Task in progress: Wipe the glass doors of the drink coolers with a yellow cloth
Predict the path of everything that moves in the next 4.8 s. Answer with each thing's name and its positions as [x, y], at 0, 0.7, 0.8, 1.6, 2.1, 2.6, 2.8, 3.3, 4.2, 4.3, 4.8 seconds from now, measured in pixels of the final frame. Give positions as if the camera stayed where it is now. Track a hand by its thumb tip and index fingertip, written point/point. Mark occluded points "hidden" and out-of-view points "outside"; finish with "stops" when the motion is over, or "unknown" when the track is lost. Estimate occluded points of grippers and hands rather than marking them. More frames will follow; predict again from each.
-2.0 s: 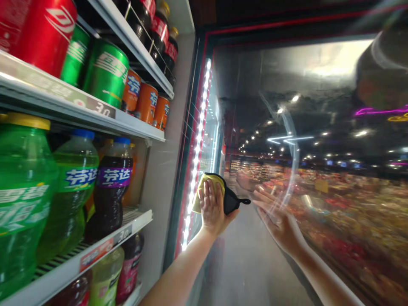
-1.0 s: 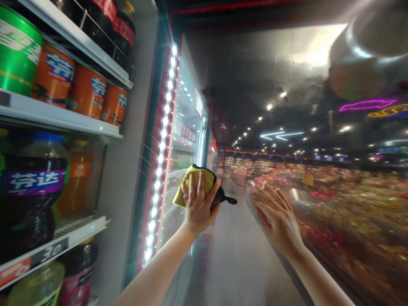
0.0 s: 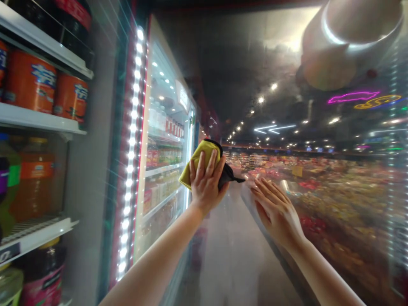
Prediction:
yellow and black cleaning cloth: [205, 164] [222, 190] [217, 183] [253, 168] [261, 166] [273, 174] [297, 171] [307, 166] [335, 208] [335, 185] [347, 201]
left hand: [228, 182]/[223, 158] [240, 216]/[246, 192] [237, 204]/[238, 181] [277, 185]/[274, 159] [283, 185]/[283, 160] [293, 191]/[294, 166] [323, 196]/[328, 169] [330, 187]/[340, 160] [353, 237]/[380, 219] [356, 215]/[379, 193] [365, 230]/[400, 216]
right hand: [257, 201]/[247, 189] [277, 205]/[266, 189] [280, 205]/[267, 190] [318, 205]/[302, 191] [336, 210]/[319, 198] [360, 211]/[343, 200] [360, 211]/[344, 197] [386, 215]/[369, 194] outside/[386, 216] outside/[386, 218] outside/[399, 238]

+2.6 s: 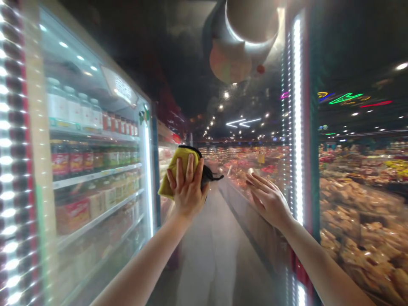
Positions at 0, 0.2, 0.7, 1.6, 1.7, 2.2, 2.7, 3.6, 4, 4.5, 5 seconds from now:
yellow and black cleaning cloth: [184, 170] [208, 164] [216, 159] [243, 192] [240, 172] [252, 184] [269, 190] [290, 161] [304, 144] [303, 164] [302, 193]
left hand: [207, 183]/[201, 160] [230, 183]/[229, 159] [237, 175]/[237, 150] [254, 213]/[268, 195] [256, 195]/[265, 174] [264, 206]/[279, 190] [279, 209]/[295, 197] [300, 182]/[315, 164] [320, 169]/[328, 147] [324, 189]/[328, 169] [322, 219]/[329, 197]
right hand: [253, 191]/[242, 184] [254, 191]/[243, 181] [270, 191]/[257, 176] [293, 206]/[275, 192] [294, 207]/[276, 193] [301, 212]/[287, 206] [310, 214]/[302, 214] [338, 199]/[323, 192] [340, 189]/[329, 168] [347, 195]/[343, 171] [329, 221]/[322, 200]

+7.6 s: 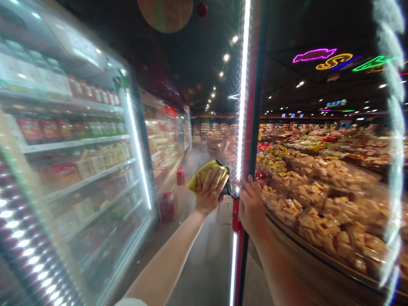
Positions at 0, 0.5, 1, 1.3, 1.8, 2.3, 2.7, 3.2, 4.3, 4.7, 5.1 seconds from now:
yellow and black cleaning cloth: [209, 177] [198, 186] [182, 181] [154, 172] [138, 175] [125, 175] [106, 167] [89, 175] [80, 196] [69, 185] [59, 179]
left hand: [224, 189]/[226, 173] [212, 200]/[216, 184] [200, 195]/[200, 178] [175, 184]/[166, 165] [158, 189]/[153, 171] [145, 189]/[141, 170] [130, 180]/[119, 161] [116, 183]/[102, 165] [107, 201]/[92, 185] [97, 195]/[81, 179] [85, 190]/[73, 173]
right hand: [243, 195]/[234, 179] [229, 197]/[220, 180] [217, 196]/[208, 178] [206, 199]/[194, 181] [193, 198]/[181, 180] [184, 196]/[171, 178] [177, 195]/[164, 177] [163, 199]/[150, 182] [139, 203]/[122, 188] [136, 205]/[121, 190] [105, 199]/[77, 184]

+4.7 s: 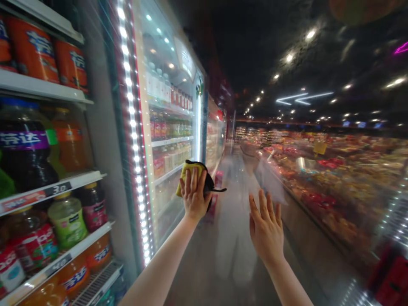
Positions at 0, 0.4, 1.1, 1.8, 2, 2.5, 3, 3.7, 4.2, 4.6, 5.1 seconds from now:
yellow and black cleaning cloth: [194, 178] [188, 171] [168, 190] [153, 166] [150, 177] [155, 206] [158, 202] [175, 191] [185, 191] [186, 188] [199, 198]
left hand: [211, 193]/[205, 175] [204, 186]/[199, 168] [182, 198]/[179, 181] [170, 173]/[160, 157] [166, 182]/[155, 167] [167, 213]/[161, 198] [172, 206]/[164, 192] [189, 204]/[187, 187] [199, 204]/[197, 187] [202, 195]/[195, 179] [213, 206]/[209, 189]
right hand: [255, 214]/[252, 197] [230, 201]/[220, 184] [215, 203]/[208, 184] [212, 204]/[205, 186] [210, 207]/[206, 189] [200, 225]/[196, 206] [206, 229]/[202, 210] [219, 224]/[212, 205] [225, 226]/[220, 207] [242, 227]/[237, 207] [257, 232]/[250, 209]

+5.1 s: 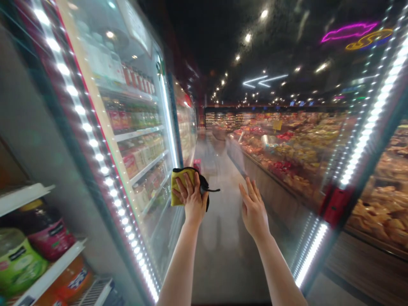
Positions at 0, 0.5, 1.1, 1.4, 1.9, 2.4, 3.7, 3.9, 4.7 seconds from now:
yellow and black cleaning cloth: [188, 186] [196, 193] [214, 181] [230, 186] [246, 184] [261, 178] [274, 187] [282, 179] [310, 181]
left hand: [203, 191]/[196, 175] [211, 196]/[204, 181] [229, 186]/[222, 170] [243, 199]/[247, 183] [259, 196]/[263, 179] [275, 189]/[277, 172] [282, 197]/[297, 185] [294, 191]/[299, 174] [324, 192]/[328, 177]
right hand: [247, 200]/[239, 183] [263, 200]/[257, 182] [277, 198]/[273, 179] [282, 199]/[278, 181] [294, 198]/[288, 179] [307, 197]/[299, 179] [326, 199]/[311, 191] [333, 201]/[318, 191] [362, 200]/[361, 185]

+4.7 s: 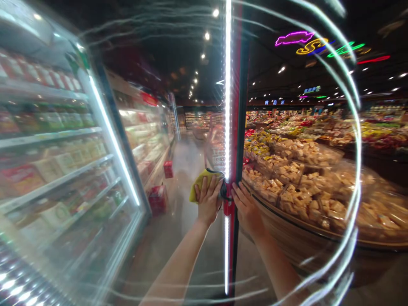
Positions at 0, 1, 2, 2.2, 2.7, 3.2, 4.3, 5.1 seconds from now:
yellow and black cleaning cloth: [207, 186] [228, 187] [208, 206] [207, 206] [203, 208] [188, 208] [130, 226] [120, 223]
left hand: [220, 196]/[220, 181] [245, 201]/[248, 187] [216, 217]/[222, 206] [214, 216]/[221, 205] [210, 218]/[217, 208] [197, 219]/[201, 205] [147, 236]/[148, 220] [134, 232]/[133, 216]
right hand: [239, 202]/[229, 189] [262, 206]/[258, 190] [238, 216]/[228, 204] [235, 218]/[225, 207] [229, 221]/[219, 209] [229, 223]/[219, 211] [182, 232]/[169, 220] [148, 238]/[133, 229]

